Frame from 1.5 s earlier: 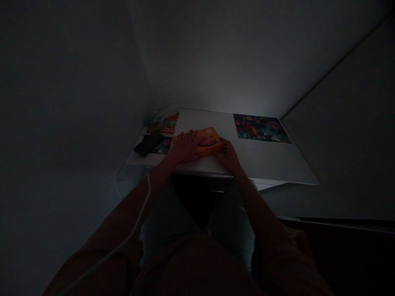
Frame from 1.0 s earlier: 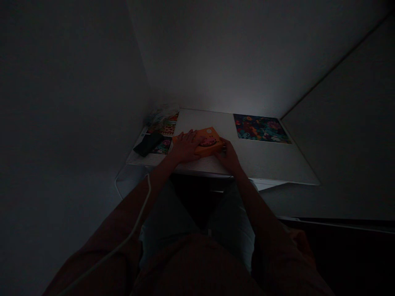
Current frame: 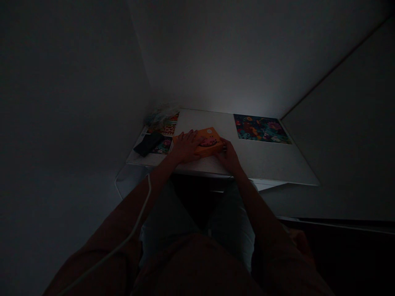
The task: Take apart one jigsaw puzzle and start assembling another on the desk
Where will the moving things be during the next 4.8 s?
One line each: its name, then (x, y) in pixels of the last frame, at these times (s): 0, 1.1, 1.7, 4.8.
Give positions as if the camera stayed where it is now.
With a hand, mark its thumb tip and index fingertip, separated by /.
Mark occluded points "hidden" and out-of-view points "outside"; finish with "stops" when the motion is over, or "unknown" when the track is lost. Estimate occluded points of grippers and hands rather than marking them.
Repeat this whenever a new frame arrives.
left hand: (201, 156)/(203, 138) (204, 154)/(203, 138) (203, 147)/(203, 138) unknown
right hand: (214, 152)/(219, 139) (213, 153)/(219, 139) (217, 148)/(224, 148) (225, 137)/(225, 136)

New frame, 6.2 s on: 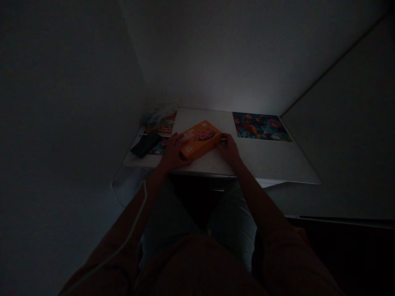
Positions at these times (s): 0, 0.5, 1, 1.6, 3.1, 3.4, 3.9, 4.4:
left hand: (193, 161)/(188, 141) (194, 167)/(188, 141) (196, 170)/(189, 141) (196, 165)/(189, 141) stops
right hand: (215, 144)/(219, 136) (216, 143)/(222, 134) (223, 142)/(232, 130) (216, 151)/(219, 144) (215, 160)/(218, 150) (215, 158)/(217, 153) (215, 158)/(216, 154) (213, 157)/(215, 155)

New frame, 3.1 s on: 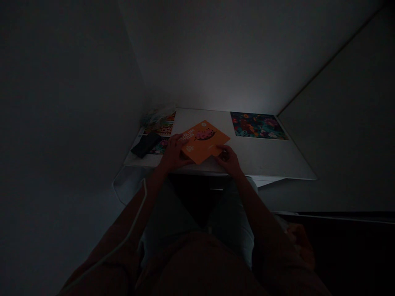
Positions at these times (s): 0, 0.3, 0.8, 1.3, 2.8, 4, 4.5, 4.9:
right hand: (214, 159)/(216, 148) (215, 157)/(216, 151) (214, 156)/(215, 153) (212, 156)/(214, 154) (214, 152)/(218, 151) (215, 153)/(216, 147) (212, 150)/(215, 148) (211, 150)/(217, 148)

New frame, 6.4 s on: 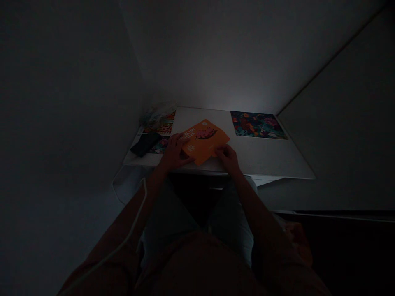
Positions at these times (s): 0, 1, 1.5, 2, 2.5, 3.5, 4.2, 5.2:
orange puzzle box: (203, 141) (196, 137) (199, 139) (200, 139) (200, 139) (202, 141) stops
left hand: (194, 159)/(191, 139) (186, 149)/(184, 136) (187, 150)/(185, 137) (190, 153)/(188, 139) (191, 154)/(188, 139) (189, 153)/(189, 140) (195, 156)/(191, 140) (193, 154)/(189, 142)
right hand: (216, 150)/(218, 150) (214, 151)/(214, 150) (208, 156)/(206, 151) (209, 151)/(209, 149) (210, 149)/(211, 150) (211, 147)/(213, 156) (213, 147)/(214, 156) (211, 147)/(209, 152)

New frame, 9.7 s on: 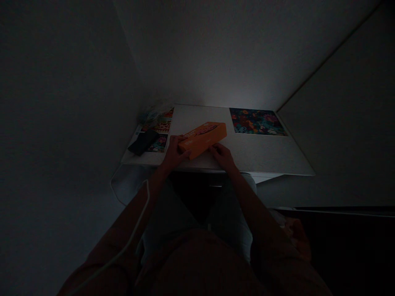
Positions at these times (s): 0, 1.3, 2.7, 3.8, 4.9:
orange puzzle box: (201, 139) (201, 139) (189, 133) (168, 112) (168, 112)
clear plastic bag of puzzle pieces: (156, 112) (156, 112) (156, 112) (154, 109) (183, 118)
left hand: (192, 151)/(186, 141) (192, 151)/(186, 140) (187, 145)/(179, 134) (159, 118)/(152, 110) (172, 118)/(174, 114)
right hand: (209, 147)/(208, 150) (209, 147)/(208, 150) (209, 147)/(208, 149) (208, 148)/(207, 150) (209, 147)/(209, 142)

